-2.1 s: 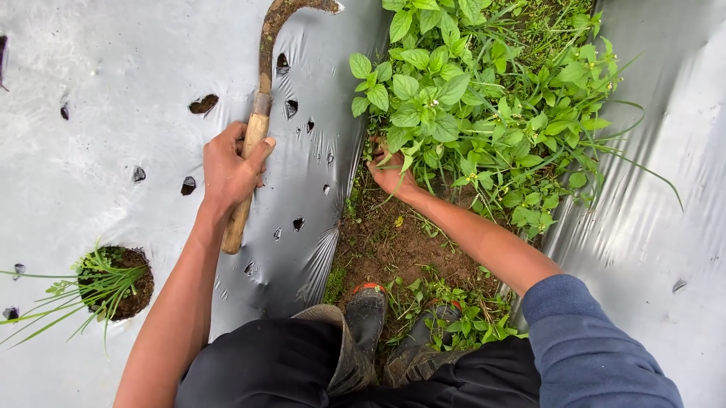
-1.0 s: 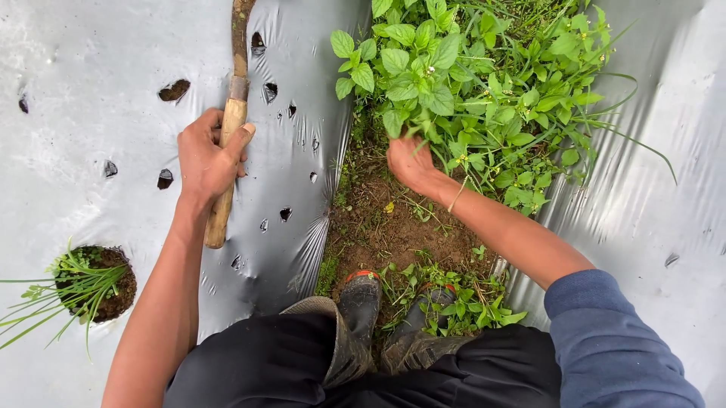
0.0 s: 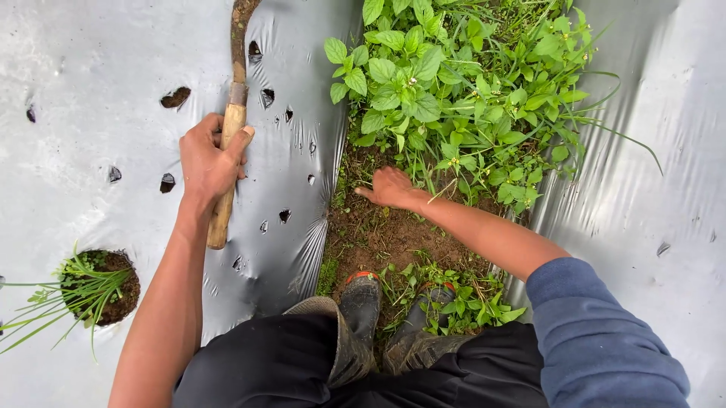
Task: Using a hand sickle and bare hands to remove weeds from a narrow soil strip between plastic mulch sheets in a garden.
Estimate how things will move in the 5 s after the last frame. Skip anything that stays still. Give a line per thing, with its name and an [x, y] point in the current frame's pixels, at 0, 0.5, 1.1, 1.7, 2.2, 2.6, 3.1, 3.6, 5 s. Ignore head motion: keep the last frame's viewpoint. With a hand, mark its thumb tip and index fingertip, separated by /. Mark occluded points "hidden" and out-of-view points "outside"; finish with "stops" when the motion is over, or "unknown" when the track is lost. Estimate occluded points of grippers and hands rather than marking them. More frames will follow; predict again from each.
hand sickle with wooden handle: [238, 94] [237, 92] [234, 88] [293, 186] [313, 205] [322, 209] [326, 214] [325, 219] [198, 60]
left hand: [247, 131]/[240, 132] [248, 128]/[242, 132] [246, 122]/[239, 129] [286, 222]/[272, 225] [313, 238]/[297, 243] [324, 241]/[305, 243] [331, 247]/[313, 249] [327, 257]/[309, 258] [232, 103]/[224, 113]
right hand: [364, 191]/[381, 199] [372, 188]/[379, 194] [372, 192]/[381, 198] [382, 177]/[386, 192] [378, 179]/[382, 192] [376, 184]/[373, 188] [376, 182]/[379, 191] [385, 178]/[394, 192] [384, 202]/[388, 167]

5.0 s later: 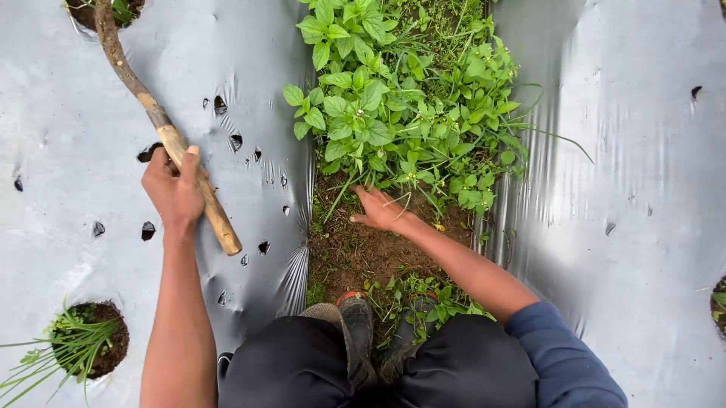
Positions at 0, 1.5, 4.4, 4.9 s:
hand sickle with wooden handle: [159, 118] [166, 135] [159, 127] [246, 166]
left hand: [194, 150]/[188, 160] [197, 149]/[184, 167] [200, 160]/[188, 174] [275, 197]/[257, 195]
right hand: [350, 221]/[350, 190] [360, 226]/[356, 228] [415, 257]/[423, 259] [317, 182]/[285, 155]

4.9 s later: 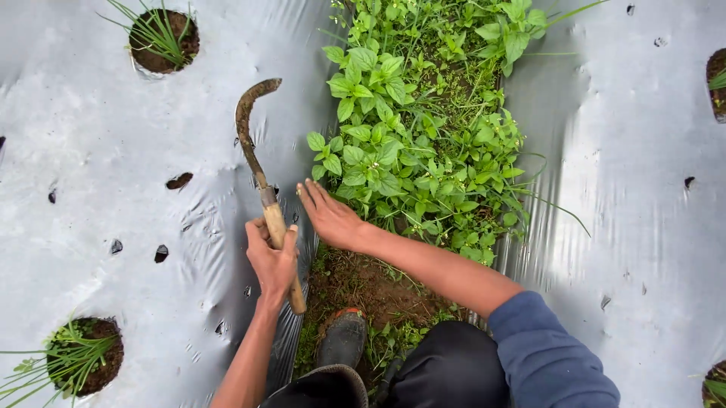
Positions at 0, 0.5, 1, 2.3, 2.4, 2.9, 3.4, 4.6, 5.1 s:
hand sickle with wooden handle: [268, 196] [317, 216] [339, 217] [364, 215] [362, 210] [331, 257] [362, 225] [325, 269] [367, 263]
bunch of broad-leaved weeds: [365, 161] [409, 155] [406, 158] [438, 171] [436, 173] [436, 180] [443, 194] [453, 217] [439, 335]
left hand: [290, 227]/[274, 224] [326, 239]/[317, 241] [345, 233]/[340, 241] [368, 233]/[363, 242] [366, 231]/[361, 241] [337, 271]/[334, 285] [363, 244]/[360, 247] [329, 289]/[318, 299] [359, 279]/[354, 280]
right hand: [330, 217]/[304, 188] [367, 179]/[364, 168] [369, 186]/[370, 182] [396, 188]/[402, 175] [389, 193]/[398, 179] [394, 198]/[403, 193] [395, 211]/[408, 202] [428, 231]/[426, 246] [439, 362]/[461, 332]

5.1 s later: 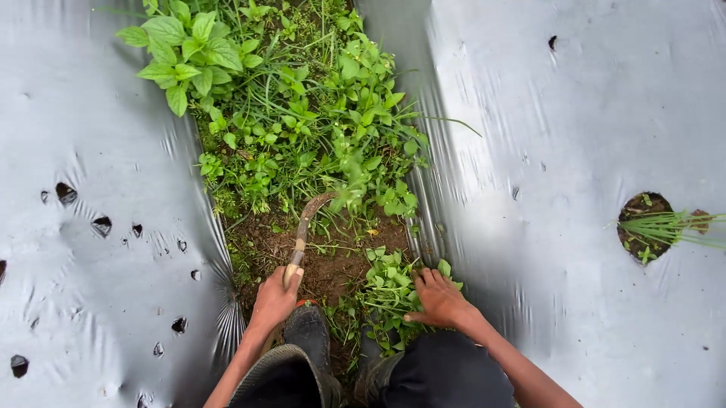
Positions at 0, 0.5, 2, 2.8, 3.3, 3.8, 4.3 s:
hand sickle with wooden handle: [297, 256] [213, 251] [262, 242] [270, 244] [275, 245] [264, 259] [263, 260]
left hand: [295, 276]/[293, 278] [234, 260]/[231, 277] [275, 254]/[266, 264] [282, 255]/[274, 263] [285, 259]/[275, 267] [277, 271]/[268, 277] [275, 272]/[267, 277]
right hand: [404, 317]/[416, 278] [339, 270]/[330, 245] [355, 260]/[370, 236] stops

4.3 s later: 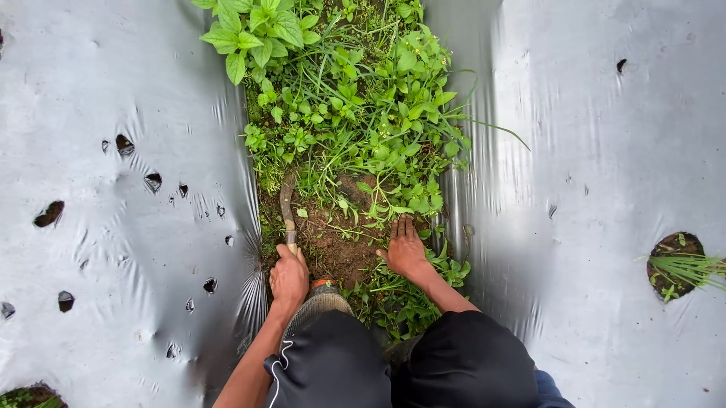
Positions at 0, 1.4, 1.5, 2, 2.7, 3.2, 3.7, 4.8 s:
hand sickle with wooden handle: [290, 237] [305, 217] [299, 204] [302, 226] [284, 233] [271, 243] [295, 233] [295, 231]
left hand: [300, 250]/[292, 253] [312, 232]/[304, 237] [311, 225]/[305, 230] [307, 243]/[300, 248] [295, 256]/[285, 258] [284, 259]/[272, 260] [297, 243]/[294, 251] [306, 247]/[298, 255]
right hand: [376, 254]/[397, 225] [375, 253]/[396, 224] [375, 252]/[397, 225] [373, 251]/[396, 223] [361, 244]/[378, 241] [323, 181]/[342, 145] [354, 194]/[359, 200] [376, 266]/[384, 276]

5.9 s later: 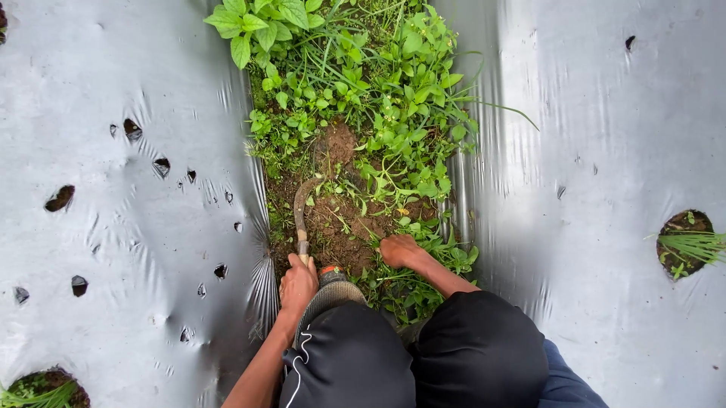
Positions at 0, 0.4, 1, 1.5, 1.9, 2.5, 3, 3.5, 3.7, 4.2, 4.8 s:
hand sickle with wooden handle: [303, 247] [300, 244] [287, 246] [290, 244] [310, 244] [279, 240] [290, 243] [299, 243] [290, 248] [279, 236] [297, 251]
left hand: [311, 254]/[302, 260] [307, 255]/[297, 259] [305, 262]/[295, 268] [299, 260]/[291, 266] [314, 259]/[304, 265] [294, 260]/[285, 266] [296, 260]/[287, 265] [303, 265]/[291, 265] [301, 267]/[285, 272] [293, 258]/[282, 257] [301, 272]/[289, 276]

